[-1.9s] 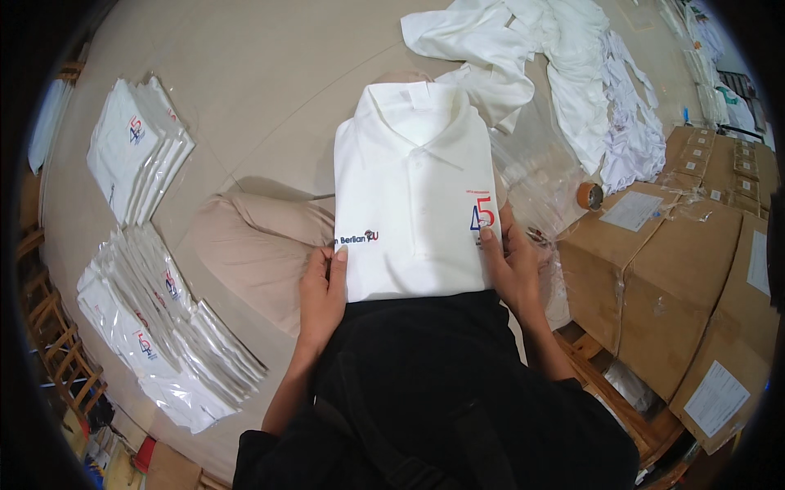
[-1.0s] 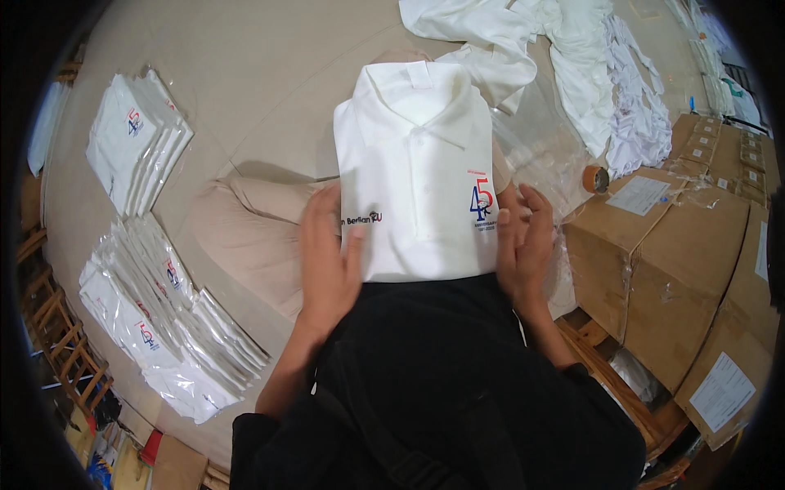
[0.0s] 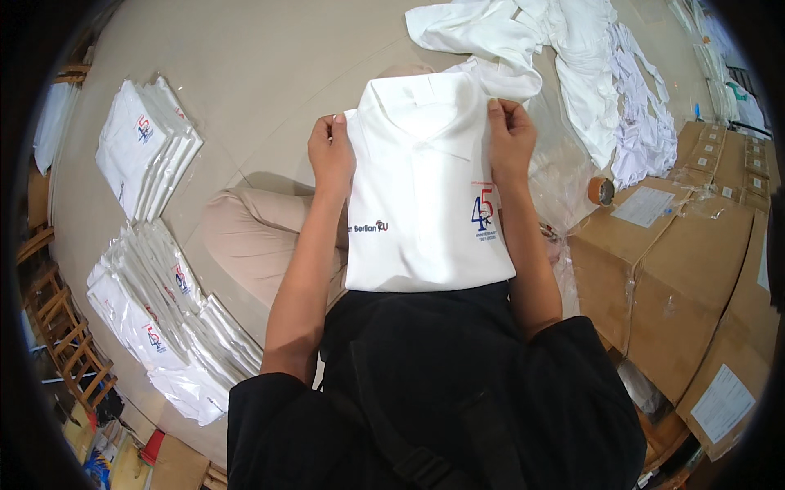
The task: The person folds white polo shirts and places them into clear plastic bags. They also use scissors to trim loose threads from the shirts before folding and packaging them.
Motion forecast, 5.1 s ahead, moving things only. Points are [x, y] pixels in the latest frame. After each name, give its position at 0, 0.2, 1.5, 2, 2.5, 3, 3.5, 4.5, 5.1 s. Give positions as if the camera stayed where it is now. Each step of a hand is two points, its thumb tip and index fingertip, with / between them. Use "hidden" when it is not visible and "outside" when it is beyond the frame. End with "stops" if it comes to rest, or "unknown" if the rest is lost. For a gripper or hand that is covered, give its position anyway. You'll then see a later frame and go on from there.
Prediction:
folded white polo shirt with logo: [424, 186] [424, 186] [424, 171] [488, 90] [469, 224] [446, 218] stops
clear plastic bag: hidden hidden hidden hidden hidden [555, 140] [542, 143] [586, 55] [434, 79]
left hand: [339, 116]/[348, 123] [354, 116]/[358, 120] [326, 127]/[343, 118] [445, 227]/[451, 87] [415, 158]/[417, 103] [366, 167]/[367, 172] [319, 150]/[333, 147] [501, 115]/[497, 63] [342, 87]/[350, 92]
right hand: [492, 103]/[487, 105] [484, 108]/[488, 110] [494, 134]/[484, 112] [449, 157]/[515, 88] [451, 205]/[442, 140] [508, 184]/[503, 190] [522, 160]/[534, 162] [715, 66]/[708, 61] [527, 68]/[527, 53]

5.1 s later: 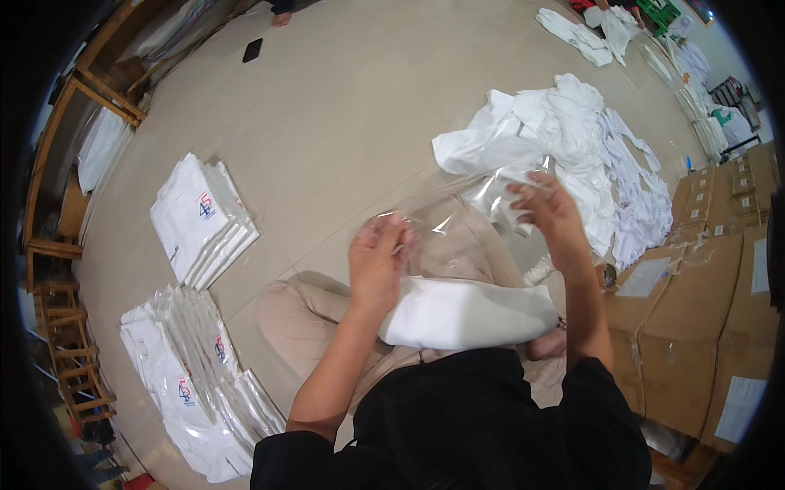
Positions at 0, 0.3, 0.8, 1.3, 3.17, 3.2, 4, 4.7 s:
folded white polo shirt with logo: [464, 314] [450, 317] [445, 326] [478, 304] [462, 265] [463, 264] [481, 259] [473, 259]
clear plastic bag: [460, 214] [409, 240] [337, 237] [379, 237] [465, 280] [467, 279] [480, 269] [482, 279]
left hand: [393, 216]/[398, 219] [336, 249]/[338, 257] [303, 249]/[303, 222] [421, 276]/[427, 252] [457, 316]/[454, 293] [457, 318]/[455, 295] [429, 235]/[423, 211] [437, 267]/[428, 234]
right hand: [524, 194]/[524, 180] [459, 315]/[463, 271] [450, 332]/[446, 303] [513, 327]/[490, 282] [481, 274]/[492, 253] [483, 272]/[495, 251] [527, 304]/[544, 283] [507, 310]/[512, 289]

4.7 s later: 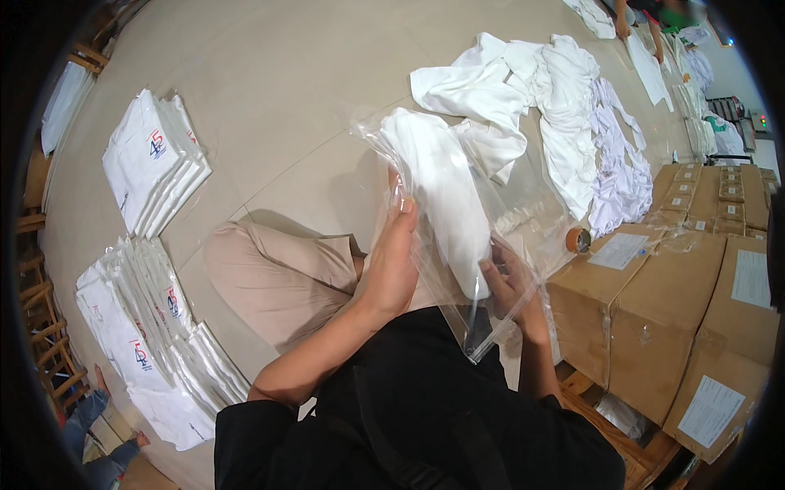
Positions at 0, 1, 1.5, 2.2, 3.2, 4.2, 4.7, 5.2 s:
folded white polo shirt with logo: [448, 202] [425, 220] [431, 214] [425, 208] [412, 207] [418, 210] [416, 215] [422, 222]
clear plastic bag: [460, 227] [431, 232] [436, 226] [430, 222] [420, 216] [426, 217] [427, 219] [430, 226]
left hand: [408, 207]/[399, 169] [333, 195]/[388, 172] [333, 183]/[378, 168] [343, 183]/[376, 167] [341, 202]/[361, 186] [376, 157]/[365, 170] [367, 183]/[346, 171] [419, 189]/[415, 153]
right hand: [480, 263]/[486, 240] [416, 225]/[435, 171] [384, 224]/[372, 181] [360, 205]/[346, 173] [367, 200]/[392, 156] [363, 222]/[385, 169] [455, 263]/[460, 217] [489, 207]/[486, 209]

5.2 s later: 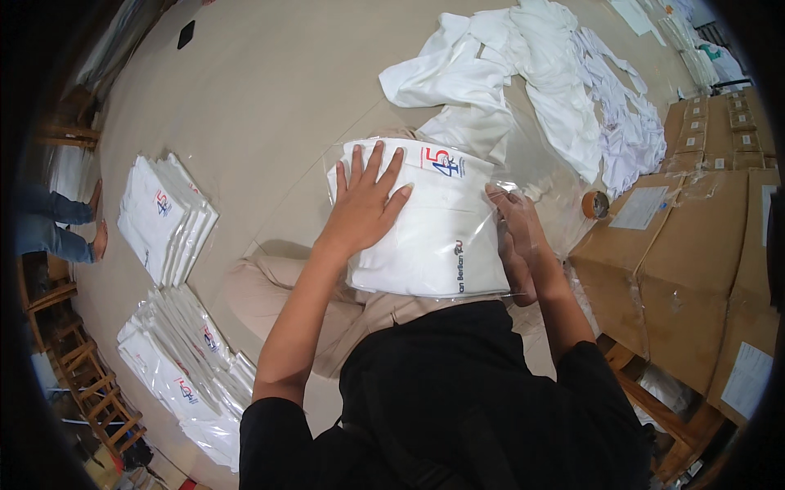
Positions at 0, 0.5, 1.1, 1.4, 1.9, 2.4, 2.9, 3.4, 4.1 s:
folded white polo shirt with logo: [423, 220] [434, 215] [398, 116] [419, 94] [420, 230] [421, 224] [420, 221] [421, 219] [415, 223]
clear plastic bag: [432, 223] [444, 215] [397, 114] [418, 82] [422, 237] [424, 232] [423, 231] [426, 227] [419, 229]
left hand: [407, 190]/[396, 155] [489, 146]/[477, 141] [245, 108]/[259, 70] [288, 86]/[307, 78] [343, 306]/[342, 257] [346, 172]/[349, 173] [374, 246]/[379, 243] [431, 318]/[427, 286] [394, 324]/[414, 301]
right hand: [488, 192]/[487, 194] [509, 182]/[513, 172] [604, 123]/[606, 79] [566, 34]/[549, 14] [537, 266]/[523, 250] [457, 152]/[476, 148] [477, 201]/[485, 205] [505, 240]/[506, 235] [486, 295]/[486, 286]

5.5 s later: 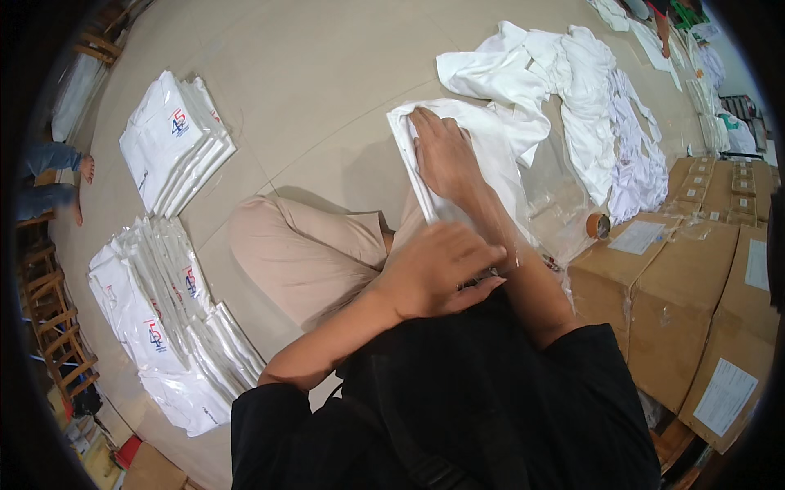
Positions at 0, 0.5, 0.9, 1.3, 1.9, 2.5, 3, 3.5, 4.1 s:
folded white polo shirt with logo: [466, 184] [462, 185] [461, 188] [461, 188] [461, 186] [452, 187] stops
clear plastic bag: [470, 194] [466, 194] [465, 196] [465, 197] [464, 194] [457, 199] stops
left hand: [483, 275]/[500, 249] [374, 113]/[411, 109] [371, 120]/[403, 110] [378, 119]/[406, 117] [383, 119]/[407, 121] [371, 111]/[396, 114] [390, 107]/[383, 113] [384, 122]/[386, 140] [416, 254]/[411, 237]
right hand: [420, 144]/[414, 114] [415, 151]/[404, 119] [407, 156]/[394, 118] [413, 154]/[400, 131] [408, 144]/[409, 135] [487, 321]/[491, 317] [513, 201]/[510, 206] [533, 216]/[524, 220] [523, 248]/[521, 252]

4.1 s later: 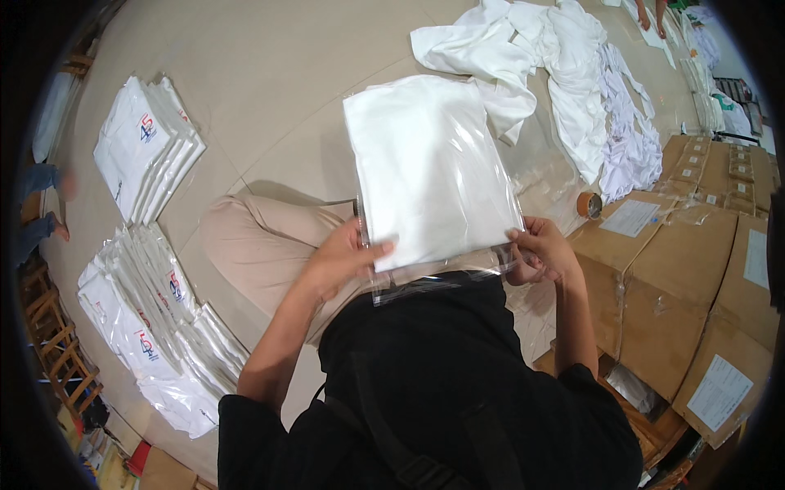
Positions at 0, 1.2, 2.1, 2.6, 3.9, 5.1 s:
left hand: [393, 245]/[389, 226] [384, 293]/[372, 280] [369, 299]/[348, 294] [357, 292]/[339, 288] [339, 253]/[334, 262] [422, 261]/[413, 203]
right hand: [509, 234]/[507, 237] [387, 299]/[391, 286] [541, 289]/[545, 287] [511, 266]/[510, 253] [514, 246]/[515, 250] [523, 224]/[498, 213]

